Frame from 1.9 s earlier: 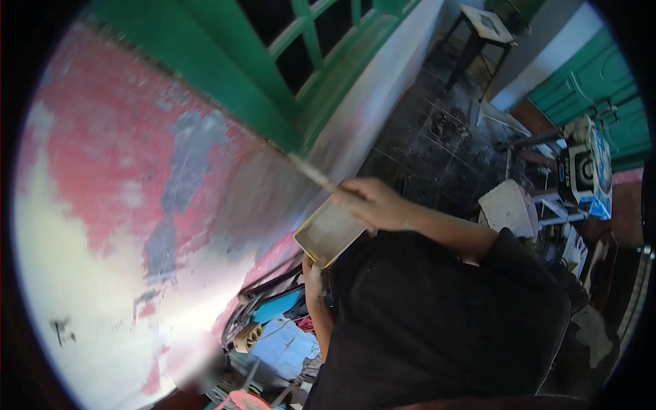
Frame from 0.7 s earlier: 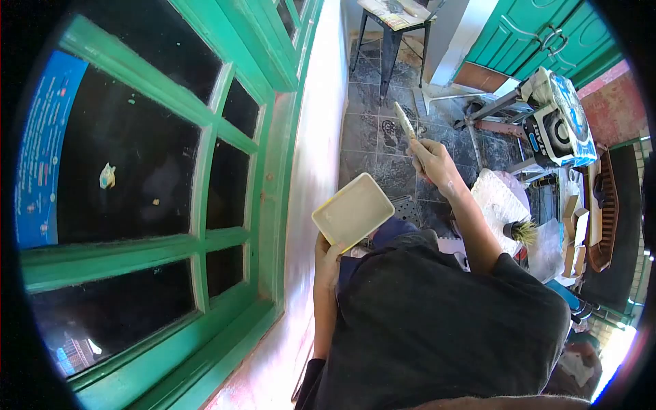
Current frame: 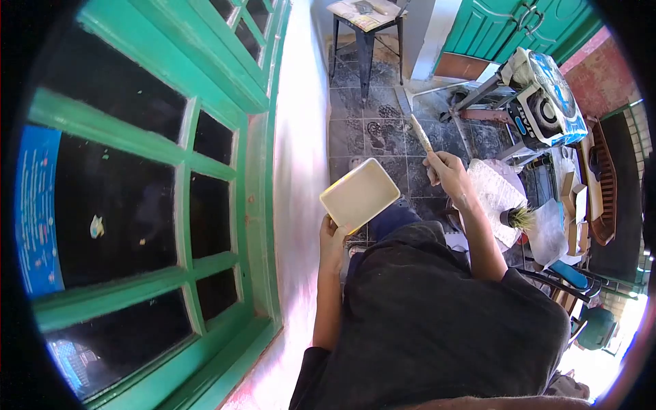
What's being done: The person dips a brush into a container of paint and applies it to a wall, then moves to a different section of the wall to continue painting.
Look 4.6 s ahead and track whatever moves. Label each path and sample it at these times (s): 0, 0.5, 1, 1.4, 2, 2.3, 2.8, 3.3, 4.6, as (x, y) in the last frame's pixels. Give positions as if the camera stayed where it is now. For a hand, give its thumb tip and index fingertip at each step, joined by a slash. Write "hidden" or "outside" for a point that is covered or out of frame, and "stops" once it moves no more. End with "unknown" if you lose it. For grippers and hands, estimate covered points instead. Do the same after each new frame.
yellow rectangular paint container: (360, 196) (364, 107) (366, 36) (363, 24) (364, 13) (372, 11) (373, 8) (367, 11) (367, 17)
paintbrush with red-tipped handle: (427, 149) (404, 50) outside outside outside outside outside outside (375, 7)
left hand: (349, 223)/(340, 209) (354, 123)/(346, 120) (361, 44)/(352, 47) (356, 31)/(348, 35) (364, 19)/(355, 24) (378, 16)/(367, 21) (380, 12)/(370, 18) (370, 15)/(358, 22) (370, 23)/(360, 29)
right hand: (430, 152)/(426, 167) (409, 53)/(410, 65) outside/(405, 3) outside outside outside outside outside outside/(375, 5)

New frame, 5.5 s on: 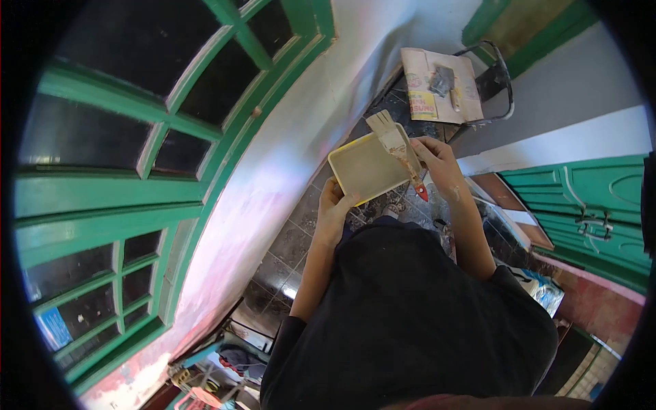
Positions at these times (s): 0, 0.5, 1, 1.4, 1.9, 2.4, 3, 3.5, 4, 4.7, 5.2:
yellow rectangular paint container: (372, 166) (361, 186) (376, 189) (382, 185) (368, 181) (365, 180) (370, 179) (376, 171) (385, 166) (387, 157) (390, 157)
paintbrush with red-tipped handle: (399, 153) (385, 165) (400, 169) (397, 167) (393, 163) (392, 163) (398, 164) (406, 160) (421, 146) (423, 148) (433, 144)
left hand: (357, 192)/(350, 176) (354, 215)/(344, 202) (367, 218)/(357, 203) (372, 212)/(361, 198) (358, 208)/(348, 194) (355, 208)/(345, 194) (357, 205)/(350, 189) (358, 197)/(354, 175) (366, 187)/(361, 171) (368, 180)/(361, 164) (372, 179)/(364, 164)
right hand: (415, 143)/(405, 145) (397, 152)/(390, 157) (411, 156)/(403, 161) unknown

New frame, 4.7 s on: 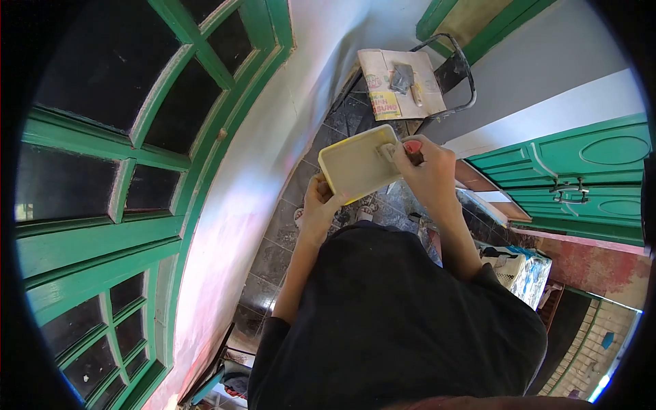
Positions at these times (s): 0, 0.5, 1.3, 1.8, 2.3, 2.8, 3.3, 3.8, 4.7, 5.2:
yellow rectangular paint container: (361, 164) (364, 163) (358, 162) (374, 164) (394, 162) (373, 136) (364, 115) (373, 79) (378, 68) (374, 81)
paintbrush with red-tipped handle: (399, 151) (408, 145) (413, 148) (433, 147) (432, 141) (422, 115) (408, 102) (414, 59) (414, 39) (416, 49)
left hand: (346, 190)/(335, 174) (350, 188)/(338, 174) (343, 190)/(334, 177) (364, 190)/(353, 179) (387, 188)/(373, 177) (364, 159)/(349, 150) (354, 138)/(340, 128) (371, 100)/(354, 96) (381, 87)/(364, 87) (378, 103)/(361, 102)
right hand: (399, 148)/(406, 150) (401, 144)/(408, 145) (404, 146)/(405, 146) (429, 147)/(426, 149) (426, 144)/(428, 141) (414, 118)/(421, 117) (399, 104)/(405, 106) (410, 57)/(415, 61) (411, 38)/(412, 42) (411, 49)/(413, 50)

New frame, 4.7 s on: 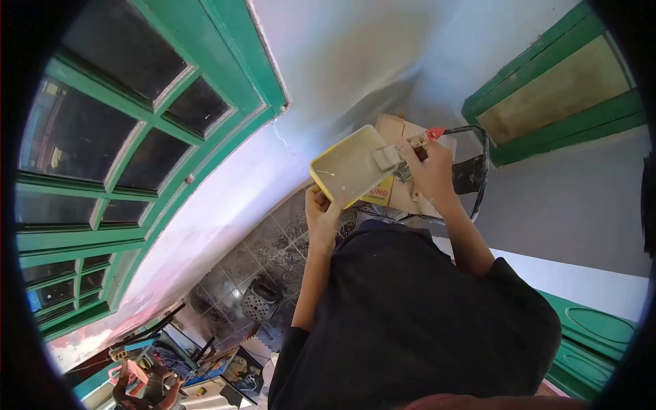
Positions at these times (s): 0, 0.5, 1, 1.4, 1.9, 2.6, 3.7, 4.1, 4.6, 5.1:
yellow rectangular paint container: (353, 166) (337, 184) (315, 182) (310, 183) (320, 171) (328, 165) (331, 161) (329, 163) (334, 163) (336, 163)
paintbrush with red-tipped handle: (408, 147) (397, 165) (363, 144) (349, 140) (375, 128) (392, 122) (399, 121) (388, 130) (395, 129) (396, 131)
left hand: (341, 193)/(330, 182) (327, 211)/(317, 200) (313, 210)/(302, 202) (312, 209)/(301, 206) (316, 199)/(306, 192) (319, 195)/(311, 186) (323, 189)/(314, 181) (322, 191)/(314, 182) (327, 190)/(317, 184) (328, 192)/(318, 183)
right hand: (402, 145)/(406, 147) (387, 165)/(395, 164) (354, 147)/(360, 142) (341, 145)/(348, 139) (366, 130)/(373, 128) (381, 124)/(385, 122) (390, 122)/(394, 122) (378, 132)/(383, 132) (386, 128)/(388, 125) (386, 131)/(389, 130)

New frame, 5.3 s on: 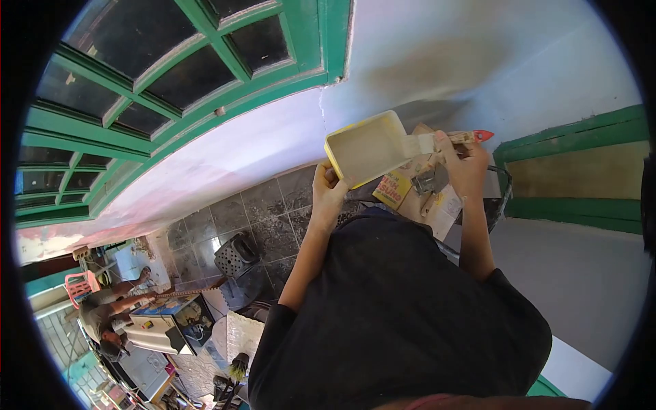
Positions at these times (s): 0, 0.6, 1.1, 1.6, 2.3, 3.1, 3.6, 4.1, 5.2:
yellow rectangular paint container: (368, 150) (367, 148) (372, 148) (369, 150) (364, 153) (348, 169) (366, 151) (378, 140) (360, 154)
paintbrush with red-tipped handle: (446, 140) (450, 136) (455, 141) (456, 142) (434, 151) (430, 170) (481, 112) (482, 68) (428, 70)
left hand: (351, 175)/(344, 163) (349, 171)/(340, 162) (353, 173)/(345, 159) (352, 171)/(342, 162) (346, 175)/(338, 165) (327, 190)/(323, 179) (345, 174)/(342, 159) (365, 162)/(356, 146) (350, 179)/(339, 161)
right hand: (440, 135)/(442, 137) (443, 131)/(445, 133) (452, 134)/(451, 137) (452, 136)/(451, 140) (432, 143)/(432, 152) (434, 165)/(429, 173) (484, 111)/(481, 106) (477, 68)/(483, 66) (427, 71)/(436, 62)

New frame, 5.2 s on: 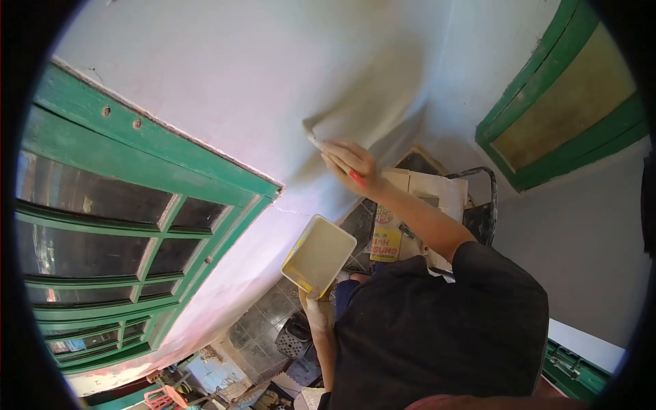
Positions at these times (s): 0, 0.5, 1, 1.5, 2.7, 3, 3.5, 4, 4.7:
yellow rectangular paint container: (319, 256) (314, 257) (311, 261) (318, 258) (318, 259) (312, 261) (309, 264) (311, 262) (301, 278)
paintbrush with red-tipped handle: (330, 153) (326, 153) (319, 154) (318, 154) (387, 92) (330, 176) (325, 189) (319, 173) (331, 181)
left hand: (314, 286)/(308, 267) (310, 288)/(306, 270) (310, 290)/(305, 276) (314, 289)/(308, 270) (316, 290)/(310, 272) (311, 292)/(305, 275) (308, 295)/(301, 278) (311, 292)/(306, 277) (301, 307)/(297, 291)
right hand: (332, 153)/(331, 142) (326, 154)/(324, 147) (317, 153)/(315, 145) (319, 158)/(313, 150) (381, 90)/(382, 83) (333, 184)/(327, 179) (330, 196)/(320, 192) (321, 172)/(318, 164) (319, 165)/(312, 155)

